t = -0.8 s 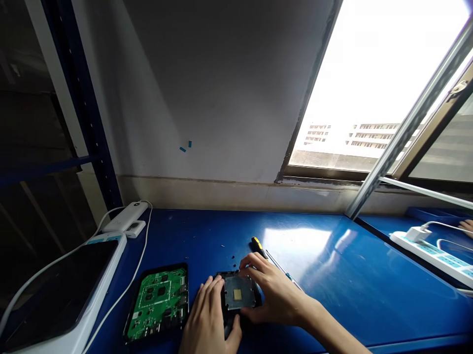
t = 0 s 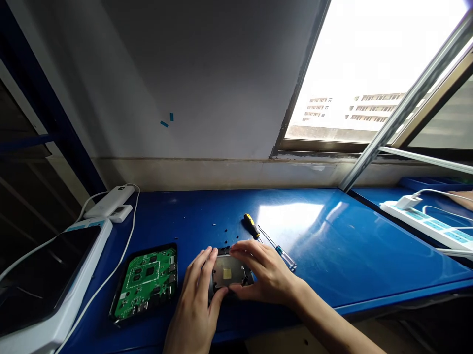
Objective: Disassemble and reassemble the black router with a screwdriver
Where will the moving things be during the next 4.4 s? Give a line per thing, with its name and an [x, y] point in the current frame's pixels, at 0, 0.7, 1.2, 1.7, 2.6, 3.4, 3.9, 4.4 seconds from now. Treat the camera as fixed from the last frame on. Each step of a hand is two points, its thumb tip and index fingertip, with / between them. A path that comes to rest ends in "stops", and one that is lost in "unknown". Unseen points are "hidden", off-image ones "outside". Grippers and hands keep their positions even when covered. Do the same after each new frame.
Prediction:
square metal plate with yellow pad: [228, 272] [228, 278] [227, 279] [226, 277] [228, 273] [229, 269] [231, 279] [224, 286]
left hand: [216, 281]/[219, 252] [215, 282]/[220, 257] [217, 283]/[220, 256] [216, 282]/[218, 258] [215, 278]/[221, 253] [221, 272]/[234, 251] [234, 286]/[236, 256] [231, 290]/[232, 261]
right hand: [231, 283]/[230, 254] [233, 291]/[231, 259] [232, 294]/[229, 259] [230, 294]/[232, 258] [233, 294]/[240, 254] [233, 297]/[239, 252] [232, 310]/[230, 251] [232, 295]/[232, 256]

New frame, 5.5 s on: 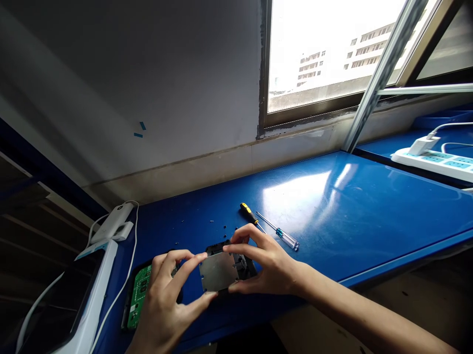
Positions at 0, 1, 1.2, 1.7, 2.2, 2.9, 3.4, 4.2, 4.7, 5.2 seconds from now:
square metal plate with yellow pad: [219, 271] [228, 267] [228, 269] [225, 271] [222, 270] [224, 264] [229, 264] [232, 262] stops
black and yellow screwdriver: [252, 217] [252, 217] [252, 217] [252, 217] [252, 217] [252, 217] [252, 217] [246, 211] [243, 207] [244, 201]
left hand: [207, 283]/[204, 256] [237, 274]/[226, 251] [240, 277]/[225, 251] [231, 281]/[219, 252] [221, 281]/[211, 254] [217, 273]/[219, 250] [226, 272]/[226, 256] [223, 272]/[226, 250] [231, 271]/[226, 251] [231, 271]/[227, 246]
right hand: [231, 293]/[224, 250] [233, 314]/[225, 238] [232, 304]/[224, 238] [230, 284]/[226, 246] [230, 290]/[227, 244] [229, 282]/[225, 245] [236, 279]/[231, 252] [230, 207]/[230, 203] [235, 208]/[243, 205] [240, 201]/[241, 193]

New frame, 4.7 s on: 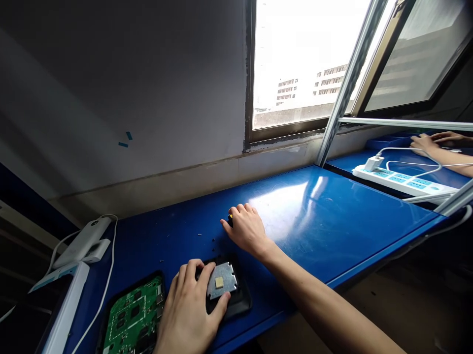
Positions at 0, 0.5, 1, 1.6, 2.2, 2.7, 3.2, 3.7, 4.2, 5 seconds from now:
black and yellow screwdriver: [231, 218] [233, 213] [234, 207] [232, 215] [228, 222] stops
small black screw: [225, 241] [225, 241] [225, 241] [225, 257] stops
left hand: [220, 287]/[215, 265] [221, 286]/[216, 260] [234, 301]/[224, 266] [229, 296]/[219, 266] stops
right hand: [224, 220]/[231, 216] [229, 213]/[230, 204] [234, 200]/[235, 187] [233, 201]/[233, 190] [227, 207]/[226, 196] stops

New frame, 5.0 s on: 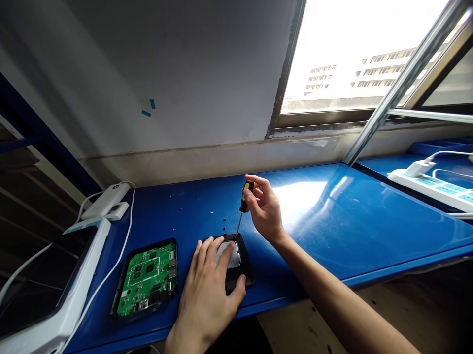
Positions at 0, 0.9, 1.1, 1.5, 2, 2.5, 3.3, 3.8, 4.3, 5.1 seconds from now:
black and yellow screwdriver: [244, 205] [245, 205] [245, 206] [241, 209] [242, 211] [241, 212] [239, 212] [242, 211] [241, 209] [241, 207]
right hand: [246, 190]/[245, 178] [246, 191]/[245, 178] [245, 192]/[244, 179] [245, 199]/[239, 183] [242, 202]/[239, 188] [244, 201]/[239, 187] [247, 201]/[240, 186] [252, 194]/[246, 187] [244, 194]/[244, 183] [247, 191]/[244, 180]

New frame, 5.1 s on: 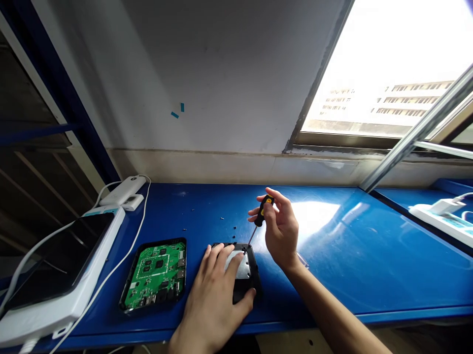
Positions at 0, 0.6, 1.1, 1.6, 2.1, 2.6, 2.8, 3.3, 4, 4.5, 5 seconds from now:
right hand: [268, 203]/[266, 192] [275, 204]/[269, 192] [260, 208]/[264, 197] [262, 210]/[264, 194] [261, 211]/[261, 196] [259, 214]/[260, 197] [255, 217]/[259, 202] [256, 217]/[257, 205] [261, 216]/[253, 201] [261, 216]/[252, 201] [264, 214]/[254, 199]

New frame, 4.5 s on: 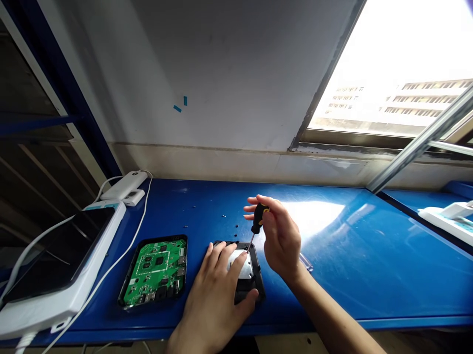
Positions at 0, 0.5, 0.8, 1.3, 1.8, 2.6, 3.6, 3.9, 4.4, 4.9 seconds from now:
right hand: [265, 215]/[256, 200] [268, 213]/[258, 197] [249, 214]/[253, 200] [258, 212]/[256, 196] [262, 214]/[255, 199] [249, 214]/[252, 199] [260, 211]/[255, 198] stops

